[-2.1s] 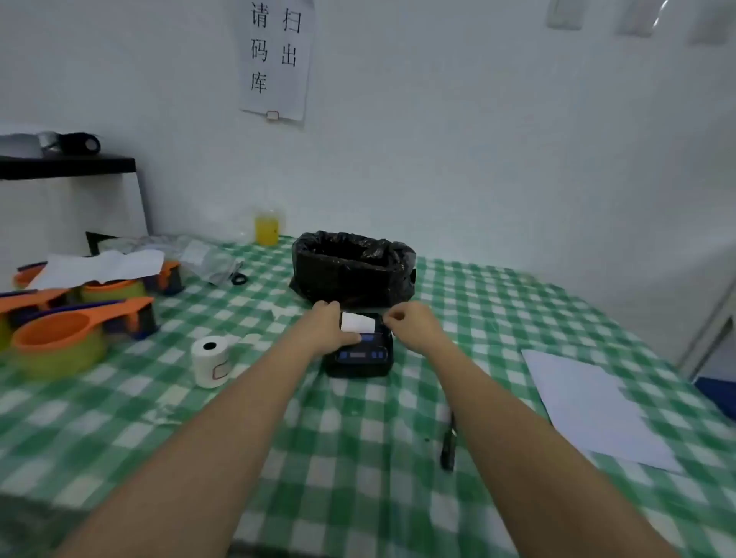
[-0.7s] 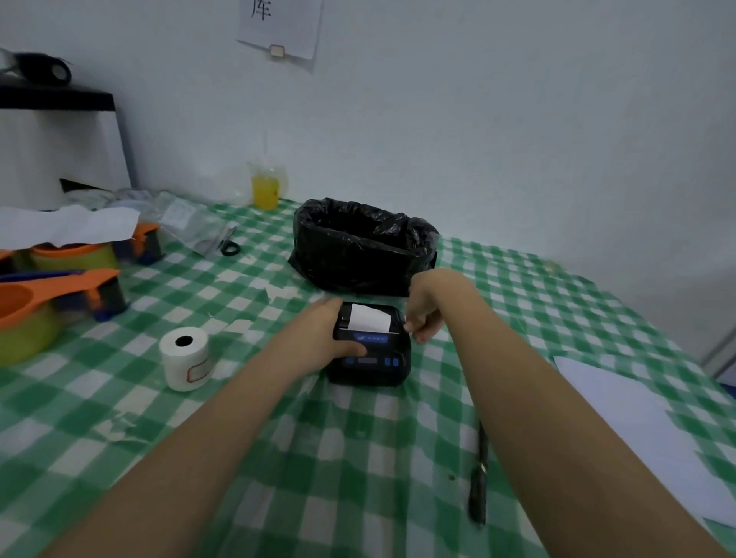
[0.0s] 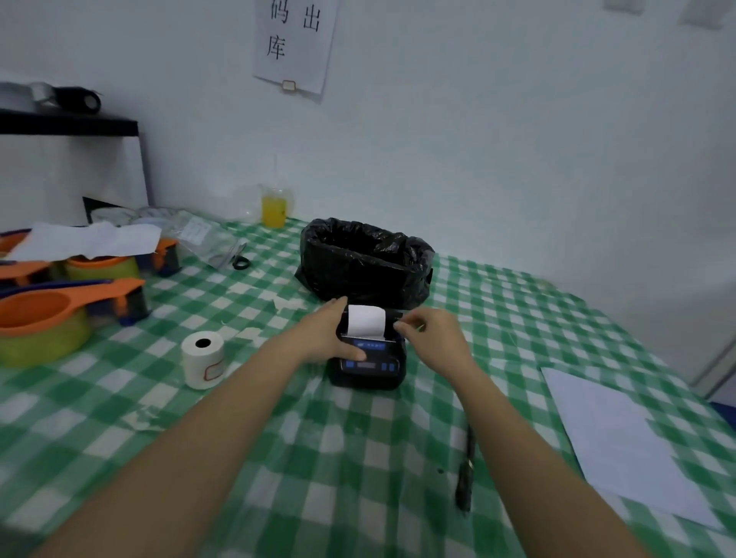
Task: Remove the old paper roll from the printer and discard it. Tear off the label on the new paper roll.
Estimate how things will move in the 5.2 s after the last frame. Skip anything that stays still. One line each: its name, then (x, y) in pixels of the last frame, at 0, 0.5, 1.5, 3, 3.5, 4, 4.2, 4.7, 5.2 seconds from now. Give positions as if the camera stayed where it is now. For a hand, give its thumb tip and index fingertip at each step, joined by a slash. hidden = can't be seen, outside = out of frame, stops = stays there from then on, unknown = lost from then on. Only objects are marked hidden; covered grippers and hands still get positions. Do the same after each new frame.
nearly used-up white paper roll: (366, 321) (364, 318) (377, 237) hidden hidden hidden hidden hidden hidden
full white paper roll: (204, 359) (204, 359) (204, 359) (210, 356) (330, 321) (358, 319) (355, 323) stops
small red-bordered white label: (214, 370) (214, 370) hidden (215, 374) (337, 323) (365, 322) (366, 328) (363, 332) (363, 324)
left hand: (366, 356)/(346, 293) (366, 354)/(338, 283) (332, 249)/(337, 241) (227, 353)/(211, 319) (322, 317)/(325, 296) (352, 301)/(357, 303) (360, 310)/(360, 306) (358, 314)/(356, 309) (361, 308)/(356, 307)
right hand: (396, 325)/(400, 327) (376, 319)/(402, 320) (411, 181)/(412, 188) (266, 350)/(260, 345) (341, 318)/(334, 308) (371, 316)/(368, 304) (375, 320)/(367, 313) stops

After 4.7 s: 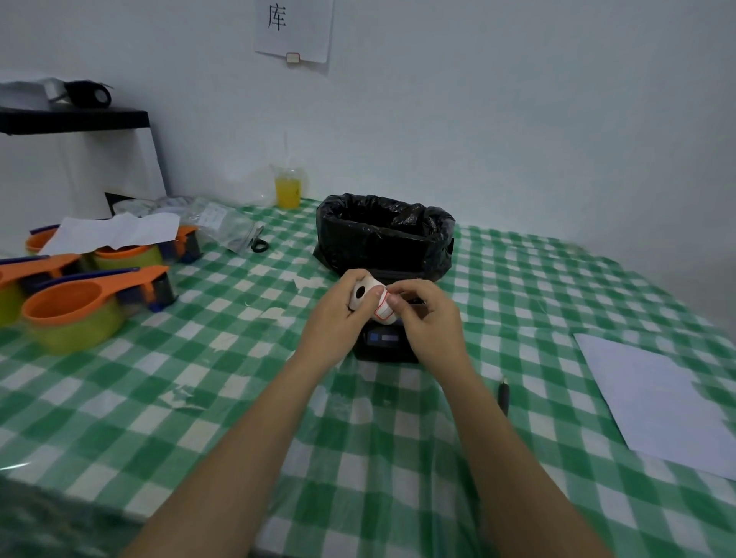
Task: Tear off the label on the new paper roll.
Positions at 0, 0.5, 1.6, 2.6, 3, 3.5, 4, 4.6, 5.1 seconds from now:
full white paper roll: (374, 299) (372, 294) (370, 292) (368, 288) (368, 287) (366, 288) (365, 259) (361, 216) (366, 219)
small red-bordered white label: (385, 305) (385, 296) (384, 287) (385, 287) (392, 287) (403, 280) (425, 245) (395, 207) hidden
left hand: (379, 287)/(377, 282) (382, 279)/(377, 280) (376, 260)/(354, 287) (369, 270)/(367, 276) (366, 273)/(366, 271) (361, 272)/(362, 271) (354, 242)/(357, 242) (353, 198)/(353, 204) (358, 201)/(360, 205)
right hand: (392, 295)/(385, 290) (394, 292)/(387, 287) (387, 292)/(385, 294) (397, 290)/(390, 290) (405, 286)/(397, 285) (418, 279)/(413, 281) (439, 243)/(434, 242) (416, 199)/(406, 197) (415, 189)/(405, 187)

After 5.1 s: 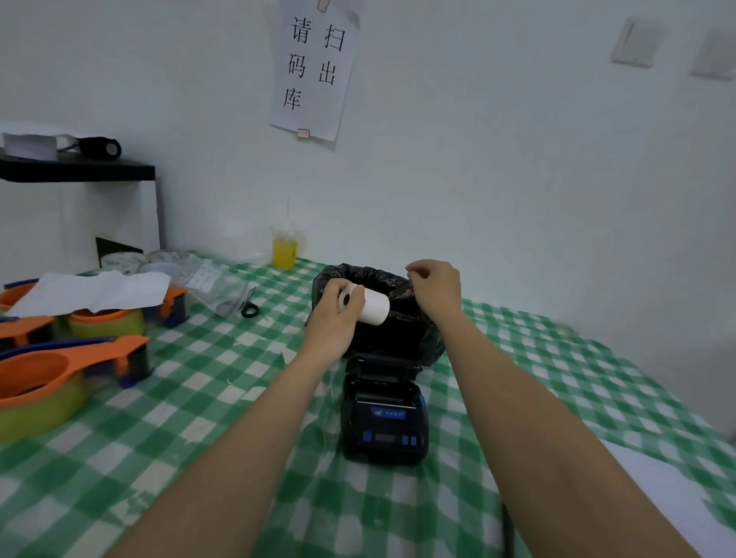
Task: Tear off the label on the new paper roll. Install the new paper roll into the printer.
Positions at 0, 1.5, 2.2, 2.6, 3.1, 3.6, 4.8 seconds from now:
full white paper roll: (367, 305) (400, 358) (406, 371) (388, 377) (381, 384) (384, 390) (388, 390)
left hand: (360, 286)/(360, 288) (398, 348)/(390, 339) (364, 340)/(361, 330) (362, 339)/(368, 336) (363, 331)/(365, 330) (365, 337)/(368, 335) (378, 413)/(370, 374)
right hand: (416, 273)/(405, 268) (430, 346)/(417, 329) (408, 383)/(418, 370) (392, 391)/(395, 371) (387, 395)/(390, 381) (388, 383)/(389, 386) (410, 370)/(394, 337)

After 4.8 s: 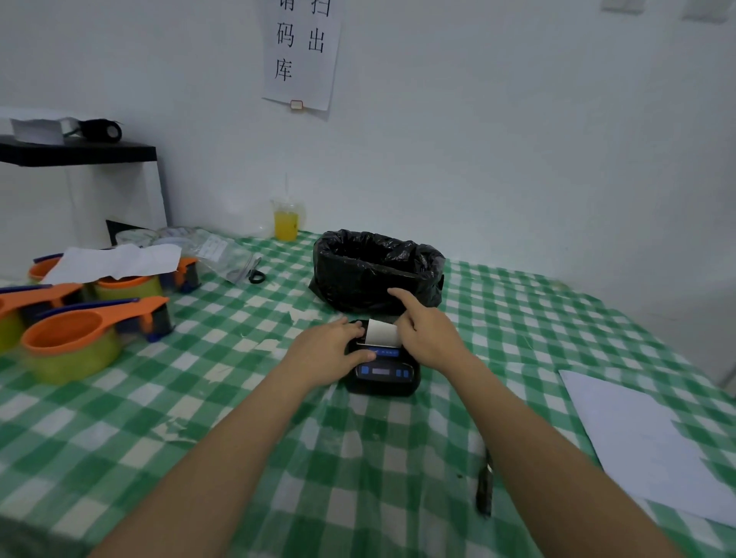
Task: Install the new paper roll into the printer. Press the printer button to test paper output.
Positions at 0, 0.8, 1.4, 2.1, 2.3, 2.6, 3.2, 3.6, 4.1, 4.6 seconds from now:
left hand: (375, 352)/(368, 322) (365, 363)/(354, 325) (364, 369)/(362, 341) (365, 367)/(364, 338) (365, 367)/(361, 335) (366, 368)/(351, 334) (364, 366)/(346, 331) (364, 366)/(348, 330) (363, 362)/(353, 329) (356, 351)/(349, 329)
right hand: (402, 314)/(388, 286) (414, 349)/(417, 325) (421, 358)/(411, 345) stops

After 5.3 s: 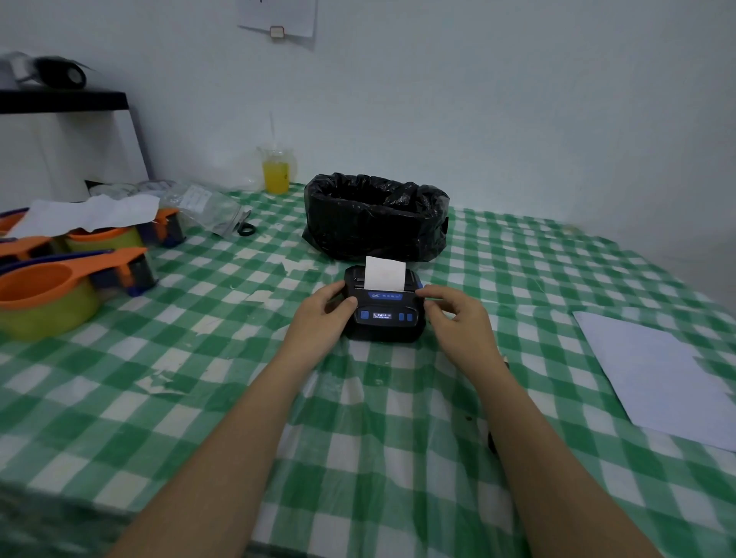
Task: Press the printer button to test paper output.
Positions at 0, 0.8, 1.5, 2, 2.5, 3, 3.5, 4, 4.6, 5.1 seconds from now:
right hand: (430, 300)/(416, 290) (410, 313)/(413, 297) stops

